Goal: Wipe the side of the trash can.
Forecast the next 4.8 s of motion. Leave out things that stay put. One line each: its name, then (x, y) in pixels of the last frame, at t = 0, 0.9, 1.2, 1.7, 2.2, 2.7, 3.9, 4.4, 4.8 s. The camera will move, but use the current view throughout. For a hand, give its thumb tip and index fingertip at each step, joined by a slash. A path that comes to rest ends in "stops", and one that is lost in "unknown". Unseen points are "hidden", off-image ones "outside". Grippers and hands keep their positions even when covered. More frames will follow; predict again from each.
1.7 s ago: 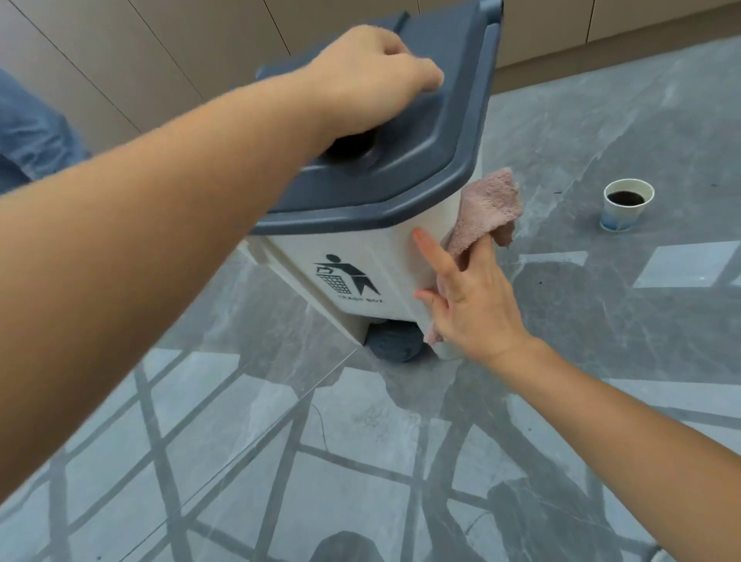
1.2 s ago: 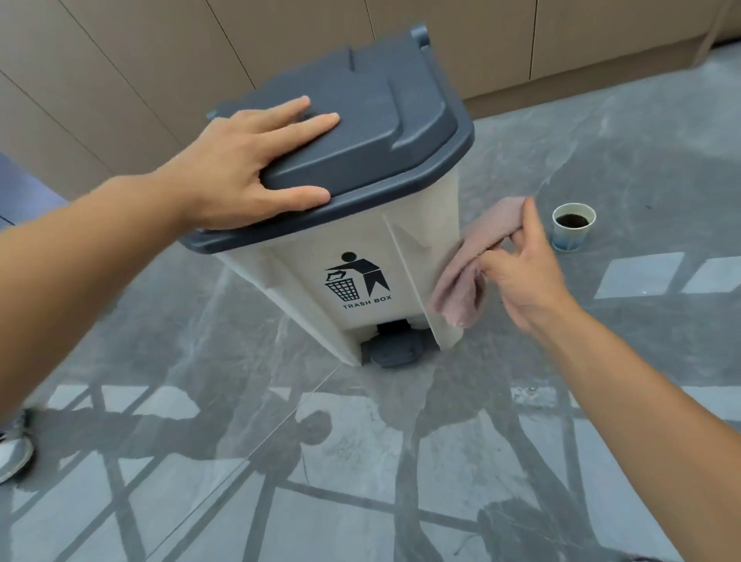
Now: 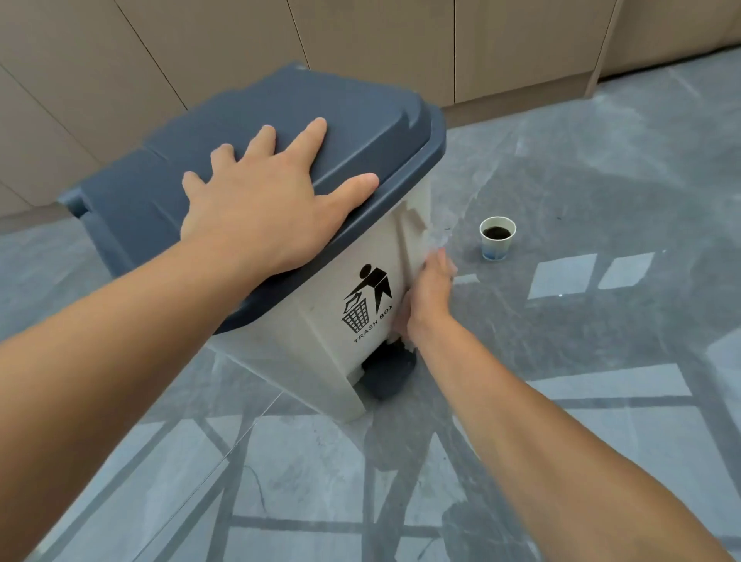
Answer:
white pedal trash can with dark blue lid: (295, 243) (304, 241) (297, 239) (294, 248) (292, 254) (292, 245) (313, 227) stops
pink and green rag: (419, 295) (428, 279) (341, 294) (339, 301) (366, 282) (371, 325) (434, 215) (404, 352) (428, 245)
left hand: (368, 171)/(319, 119) (349, 139)/(331, 133) (343, 139)/(331, 128) (343, 138)/(329, 125) (341, 148)/(326, 129) (343, 134)/(328, 117) (417, 117)/(399, 84) (422, 107)/(397, 92) (421, 111)/(398, 97)
right hand: (427, 252)/(421, 244) (437, 278)/(448, 240) (338, 285)/(342, 258) (319, 309)/(323, 287) (366, 272)/(360, 260) (363, 311)/(359, 300) (447, 181)/(413, 165) (431, 326)/(420, 327) (437, 220)/(425, 191)

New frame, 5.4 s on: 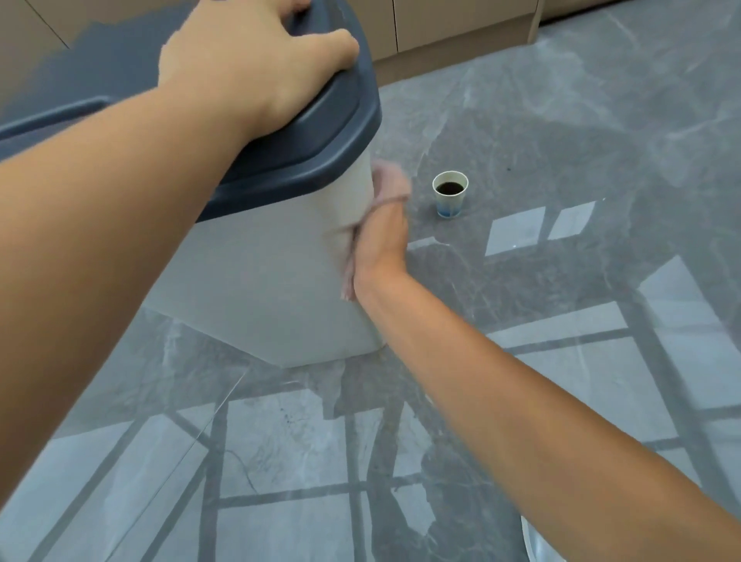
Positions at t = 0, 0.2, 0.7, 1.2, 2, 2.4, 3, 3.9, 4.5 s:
pink and green rag: (376, 209) (372, 206) (366, 180) (342, 282) (335, 275) (358, 282) (315, 241) (353, 258) (328, 247)
left hand: (345, 33)/(316, 32) (343, 34)/(315, 9) (346, 29)/outside (345, 32)/outside (340, 27)/outside (337, 26)/outside (336, 24)/outside (339, 24)/outside (339, 24)/outside
right hand: (379, 177)/(345, 186) (380, 181)/(361, 153) (379, 137)/(354, 129) (284, 299)/(360, 265) (280, 292)/(375, 230) (323, 289)/(350, 210) (253, 221)/(368, 116) (337, 180)/(375, 145) (327, 296)/(294, 256)

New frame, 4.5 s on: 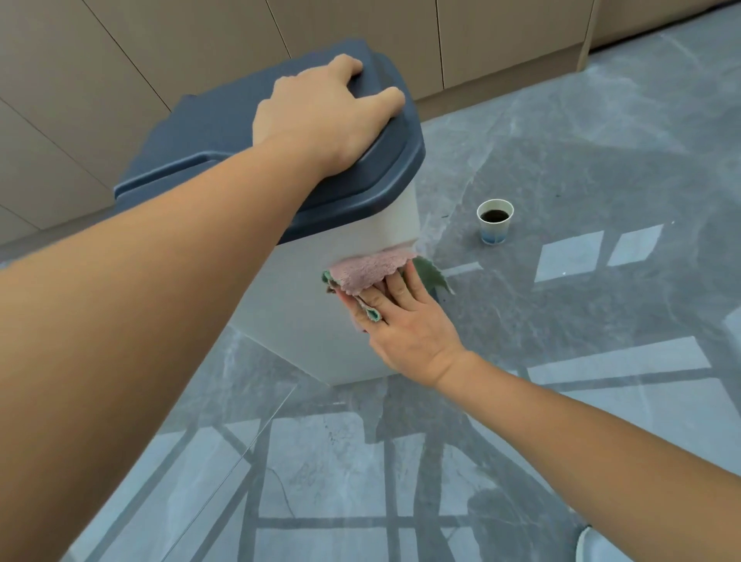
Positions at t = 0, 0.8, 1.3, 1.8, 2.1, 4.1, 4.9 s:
white pedal trash can with dark blue lid: (301, 214) (291, 214) (296, 213) (293, 215) (302, 217) (302, 225) (320, 246)
pink and green rag: (376, 272) (410, 244) (429, 308) (406, 359) (444, 283) hidden (472, 168)
left hand: (394, 86)/(365, 63) (394, 93)/(370, 64) (393, 96)/(369, 67) (397, 96)/(373, 67) (400, 97)/(381, 70) (364, 295)/(395, 198) (466, 113)/(445, 64)
right hand: (373, 317)/(346, 280) (447, 157)/(430, 143) (437, 289)/(435, 280) (438, 327)/(422, 331) (468, 236)/(435, 241) unknown

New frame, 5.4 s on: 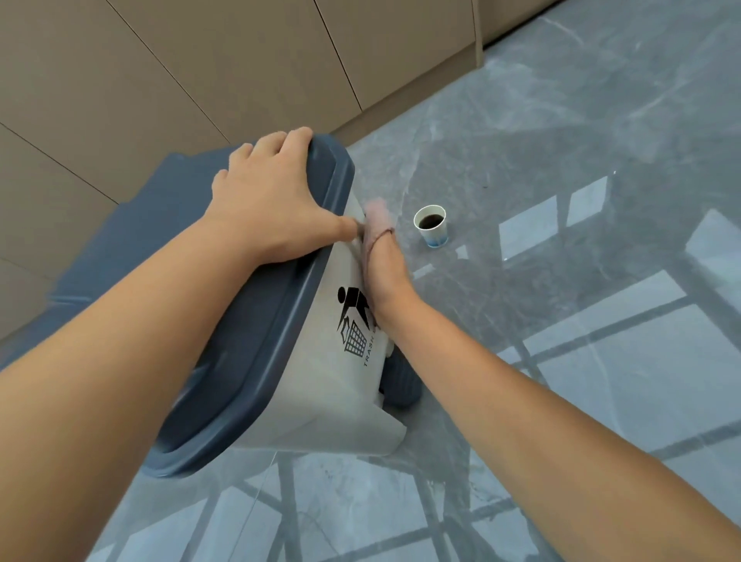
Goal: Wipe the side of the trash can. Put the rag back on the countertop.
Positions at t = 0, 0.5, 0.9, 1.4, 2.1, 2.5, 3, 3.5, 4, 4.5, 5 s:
white pedal trash can with dark blue lid: (249, 313) (246, 311) (227, 352) (200, 399) (179, 400) (165, 417) (158, 377) (158, 377) (158, 377) (158, 377) hidden
pink and green rag: (377, 232) (401, 297) (378, 263) (395, 398) (264, 130) (113, 328) (78, 269) hidden hidden hidden outside
left hand: (360, 226)/(313, 137) (334, 237)/(305, 137) (311, 307)/(303, 178) (250, 412)/(260, 269) (261, 406)/(264, 278) outside outside unknown
right hand: (376, 204)/(350, 215) (386, 306)/(392, 310) (385, 241)/(370, 224) (378, 337)/(372, 344) (269, 81)/(203, 106) (73, 426)/(32, 402) (31, 334)/(20, 307) unknown

